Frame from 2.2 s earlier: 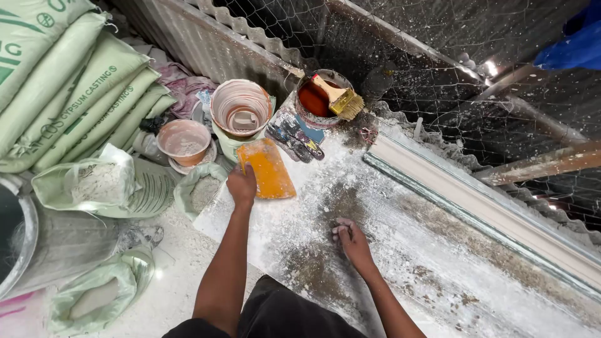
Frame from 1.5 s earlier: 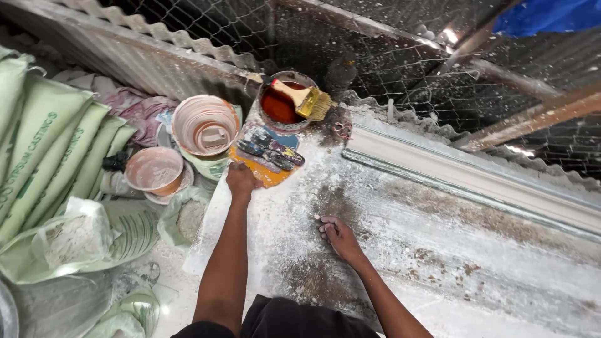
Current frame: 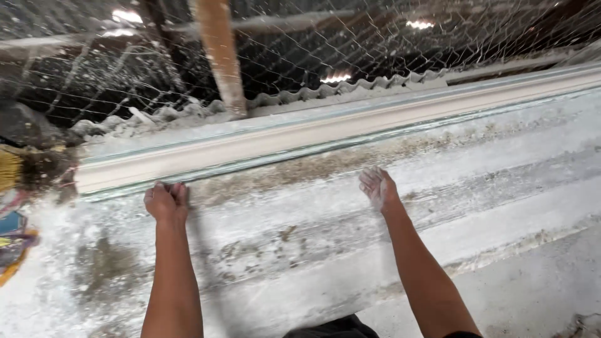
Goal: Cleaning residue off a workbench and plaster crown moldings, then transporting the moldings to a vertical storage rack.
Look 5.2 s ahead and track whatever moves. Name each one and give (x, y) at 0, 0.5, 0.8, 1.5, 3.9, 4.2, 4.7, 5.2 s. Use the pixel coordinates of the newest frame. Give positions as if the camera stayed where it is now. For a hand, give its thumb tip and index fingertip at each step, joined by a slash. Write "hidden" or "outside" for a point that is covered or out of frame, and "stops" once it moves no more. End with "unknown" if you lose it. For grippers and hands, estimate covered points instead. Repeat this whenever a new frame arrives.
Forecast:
long white plaster crown molding: (333, 129) (340, 132) (339, 128) (361, 141) (408, 219) (384, 229) (384, 234) (365, 239)
long green casting mold: (333, 144) (339, 146) (339, 141) (363, 154) (411, 237) (387, 247) (391, 252) (372, 255)
left hand: (181, 189)/(171, 190) (277, 161)/(285, 161) (280, 153)/(286, 152) (266, 146)/(271, 158) (276, 269)/(280, 266) (301, 275)/(302, 274) (324, 275)/(334, 284) (327, 275)/(330, 287)
right hand: (379, 168)/(372, 169) (410, 154)/(404, 155) (430, 143)/(424, 144) (497, 112)/(491, 116) (541, 203)/(533, 200) (539, 200)/(537, 206) (524, 193)/(542, 192) (411, 274)/(395, 232)

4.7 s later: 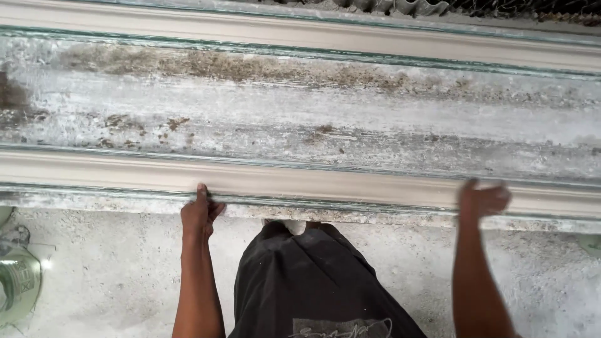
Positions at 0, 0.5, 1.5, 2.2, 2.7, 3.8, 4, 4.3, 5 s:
long white plaster crown molding: (315, 184) (291, 182) (286, 185) (289, 194) (326, 201) stops
long green casting mold: (315, 203) (292, 200) (285, 204) (288, 213) (325, 219) stops
plaster crown molding in green mold: (310, 36) (310, 36) (310, 36) (310, 36) (310, 36) (337, 69) (338, 76) (356, 95) (348, 108)
left hand: (199, 187)/(211, 201) (200, 187)/(211, 203) (211, 202)/(218, 198) (219, 194)/(216, 190) (272, 140)/(262, 117) (276, 33)/(267, 28) (274, 44)/(267, 37) (271, 61)/(265, 51) (270, 83)/(265, 73)
right hand: (473, 183)/(497, 189) (289, 216)/(290, 170) (291, 214)/(291, 171) (291, 215)/(294, 173) (320, 157)/(322, 132) (403, 46)/(408, 39) (402, 58)/(407, 50) (401, 78)/(408, 69) (403, 95)/(411, 84)

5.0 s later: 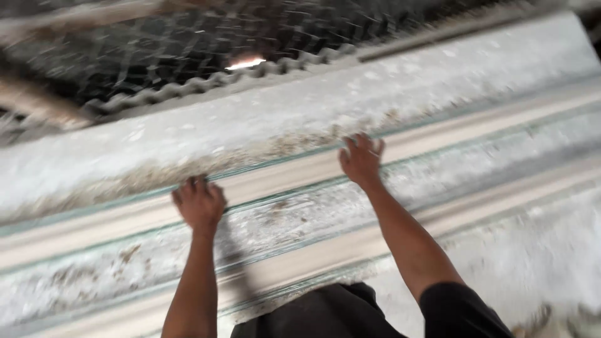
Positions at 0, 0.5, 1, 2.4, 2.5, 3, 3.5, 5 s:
long white plaster crown molding: (315, 259) (315, 259) (315, 259) (205, 288) (207, 281) (239, 280) (221, 290) (216, 291)
long green casting mold: (317, 276) (317, 276) (317, 276) (197, 317) (197, 309) (229, 311) (202, 320) (183, 330)
plaster crown molding in green mold: (296, 175) (270, 181) (274, 172) (221, 189) stops
left hand: (211, 183)/(203, 175) (223, 180)/(212, 176) (220, 184)/(206, 178) outside outside outside outside outside
right hand: (342, 148)/(345, 136) (352, 147)/(355, 137) (348, 148)/(351, 138) (225, 277)/(230, 258) (221, 281)/(227, 266) (198, 296)/(209, 275) (193, 306)/(224, 293) (210, 294)/(215, 290)

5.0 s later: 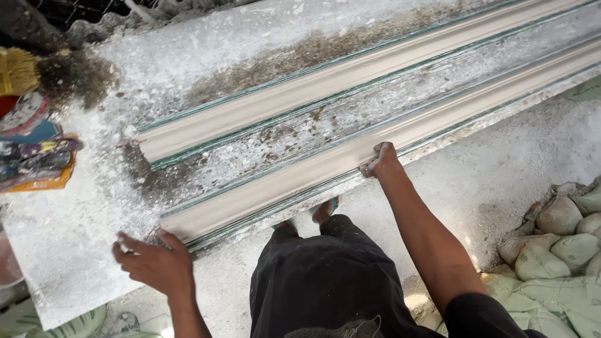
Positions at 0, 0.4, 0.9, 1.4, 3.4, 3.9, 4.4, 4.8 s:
long white plaster crown molding: (390, 140) (392, 139) (395, 138) (406, 132) hidden hidden outside outside
long green casting mold: (399, 151) (416, 139) stops
left hand: (164, 233)/(127, 231) (317, 194)/(324, 192) (328, 167)/(336, 173) (318, 168)/(323, 175) unknown
right hand: (378, 148)/(375, 149) (373, 146)/(375, 151) (379, 149)/(380, 157) (516, 87)/(519, 95) unknown

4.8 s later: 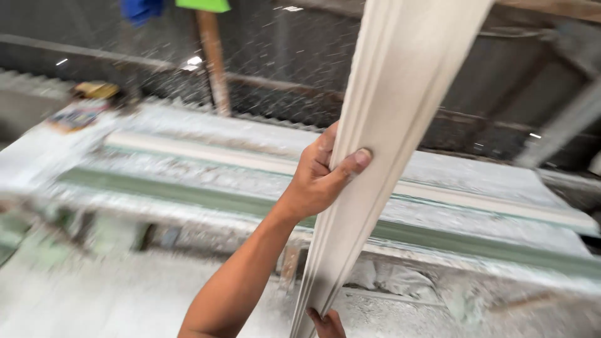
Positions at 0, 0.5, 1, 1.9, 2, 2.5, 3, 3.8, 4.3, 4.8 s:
long white plaster crown molding: (371, 160) (109, 218) outside hidden hidden hidden hidden hidden hidden hidden
left hand: (364, 160)/(368, 123) outside unknown
right hand: (309, 311)/(313, 317) outside outside outside unknown

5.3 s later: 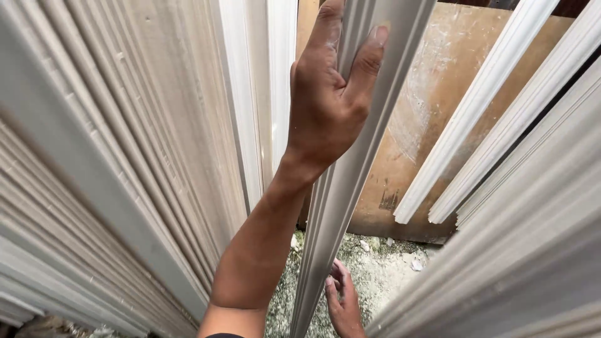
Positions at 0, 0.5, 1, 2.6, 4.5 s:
long white plaster crown molding: (349, 164) (368, 76) (440, 32) outside outside
left hand: (381, 40)/outside (391, 5)/outside outside unknown

